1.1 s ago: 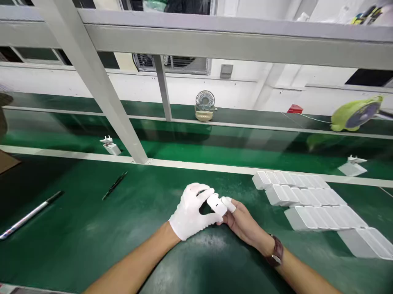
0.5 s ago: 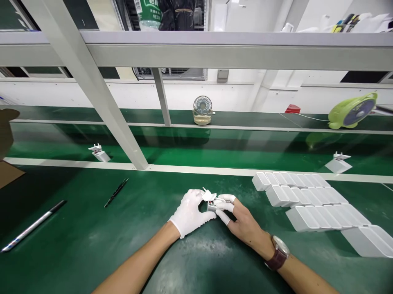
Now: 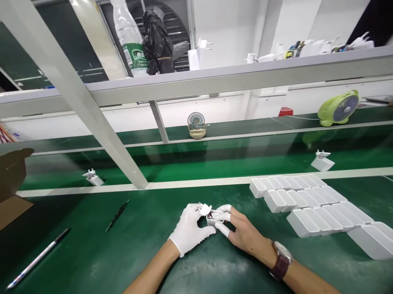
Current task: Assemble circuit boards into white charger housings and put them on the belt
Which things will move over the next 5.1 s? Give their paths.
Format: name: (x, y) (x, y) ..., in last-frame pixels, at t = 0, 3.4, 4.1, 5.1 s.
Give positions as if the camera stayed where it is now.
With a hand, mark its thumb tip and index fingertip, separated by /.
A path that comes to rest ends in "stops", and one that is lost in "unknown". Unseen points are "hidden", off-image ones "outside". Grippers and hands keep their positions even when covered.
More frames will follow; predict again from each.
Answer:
white charger with plug cap: (212, 216) (67, 160) stops
white charger housing: (256, 189) (256, 189) (256, 189) (200, 192)
right hand: (220, 225)/(213, 219) (227, 225)/(224, 214) (226, 218)/(222, 212) (227, 221)/(219, 212)

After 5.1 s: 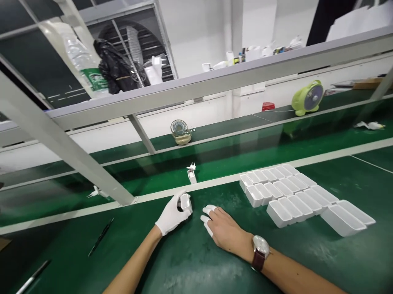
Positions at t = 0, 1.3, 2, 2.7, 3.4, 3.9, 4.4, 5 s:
left hand: (189, 212)/(187, 192) (176, 207)/(178, 190) (189, 213)/(186, 196) (187, 215)/(186, 198) (185, 210)/(185, 196) (182, 206)/(179, 192) (197, 222)/(200, 217) (202, 236)/(196, 239)
right hand: (210, 227)/(203, 220) (198, 232)/(190, 219) (204, 222)/(196, 214) (204, 222)/(196, 213) stops

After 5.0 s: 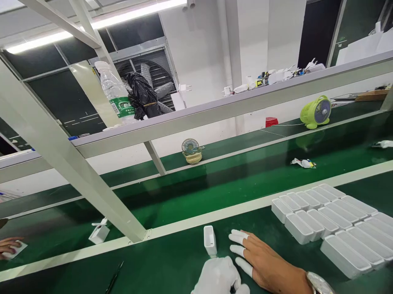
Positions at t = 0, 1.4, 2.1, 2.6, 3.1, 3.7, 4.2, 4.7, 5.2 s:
white charger housing: (210, 240) (210, 240) (210, 240) (210, 240) (210, 239) (211, 238) (217, 244) (216, 245) (226, 262)
circuit board with white plug cap: (304, 163) (304, 163) (252, 176) (218, 241) outside outside (264, 260) (287, 277) (248, 261)
left hand: (245, 287)/(237, 292) (240, 275)/(239, 282) (241, 274)/(240, 282) (240, 280)/(238, 289) (225, 247)/(204, 220) (220, 243)/(203, 220) (229, 260)/(217, 225) (227, 259)/(212, 225) (231, 279)/(222, 239)
right hand: (243, 259)/(231, 250) (272, 180)/(271, 174) (259, 176)/(259, 172) (247, 225)/(236, 219) (258, 266)/(261, 254) (239, 280)/(231, 241) (250, 266)/(238, 237) (258, 268)/(240, 238) (262, 265)/(246, 249)

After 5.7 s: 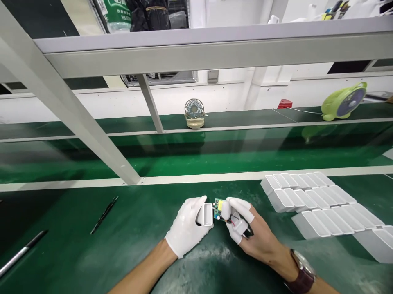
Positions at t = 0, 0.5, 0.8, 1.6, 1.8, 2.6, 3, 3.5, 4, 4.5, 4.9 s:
white charger housing: (206, 215) (205, 217) (206, 218) (206, 219) (206, 219) (210, 219) (212, 222) (212, 219) (206, 217) (209, 221) (210, 221)
circuit board with white plug cap: (224, 213) (218, 221) (218, 222) (218, 223) (218, 223) (207, 215) (209, 221) (208, 217) (205, 207) (202, 217) (203, 216)
left hand: (206, 220)/(206, 198) (206, 219)/(208, 200) (206, 219)/(209, 201) (207, 221)/(209, 203) (207, 221)/(209, 203) (209, 225)/(211, 216) (205, 226)/(209, 208) (206, 221)/(205, 209) (186, 220)/(186, 193) (196, 210)/(198, 198) (196, 210)/(200, 198)
right hand: (235, 224)/(232, 202) (232, 233)/(224, 211) (230, 233)/(223, 210) (229, 232)/(222, 210) (229, 233)/(222, 209) (229, 238)/(222, 224) (223, 235)/(212, 222) (220, 235)/(210, 223) (216, 226)/(206, 219) (214, 233)/(211, 213) (217, 232)/(213, 217)

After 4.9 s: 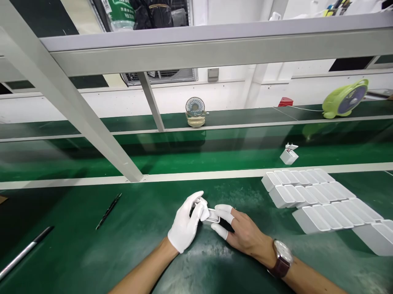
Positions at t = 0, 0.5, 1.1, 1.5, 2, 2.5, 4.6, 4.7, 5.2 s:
white charger housing: (212, 216) (187, 232) (204, 217) (213, 219) (185, 234) (239, 216) (80, 155) stops
circuit board with white plug cap: (206, 212) (200, 216) (203, 212) (214, 200) (209, 206) (212, 210) (150, 152) stops
white charger housing: (268, 181) (268, 181) (268, 181) (268, 181) (268, 181) (268, 181) (289, 198) (267, 187) (200, 192)
left hand: (199, 206)/(202, 194) (198, 206)/(203, 194) (198, 205)/(203, 193) (216, 225)/(210, 193) (216, 221)/(213, 196) (211, 218)/(212, 211) (296, 209)/(298, 205) (282, 200)/(279, 193) (206, 196)/(202, 195)
right hand: (219, 227)/(215, 212) (216, 227)/(216, 214) (218, 227)/(212, 213) (224, 205)/(217, 203) (223, 207)/(215, 207) (228, 207)/(219, 198) unknown

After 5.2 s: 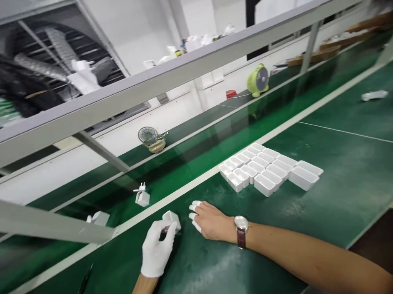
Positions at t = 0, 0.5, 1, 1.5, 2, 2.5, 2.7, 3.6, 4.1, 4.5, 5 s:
white charger housing: (171, 221) (175, 225) (176, 228) (176, 231) (171, 229) (168, 223) stops
left hand: (173, 225)/(171, 225) (178, 229)/(171, 214) (180, 234)/(171, 219) (184, 241)/(174, 221) (175, 237)/(170, 219) (167, 229)/(170, 221) (166, 228)/(171, 223) (190, 247)/(192, 237) (197, 246)/(197, 240) unknown
right hand: (195, 223)/(192, 218) (199, 226)/(189, 223) (200, 228)/(190, 225) (201, 227)/(192, 225) (202, 227)/(194, 228) (199, 231)/(193, 229) (199, 232)/(190, 230) (205, 240)/(188, 242) (200, 245)/(190, 243) (200, 249)/(193, 243) (202, 244)/(190, 242)

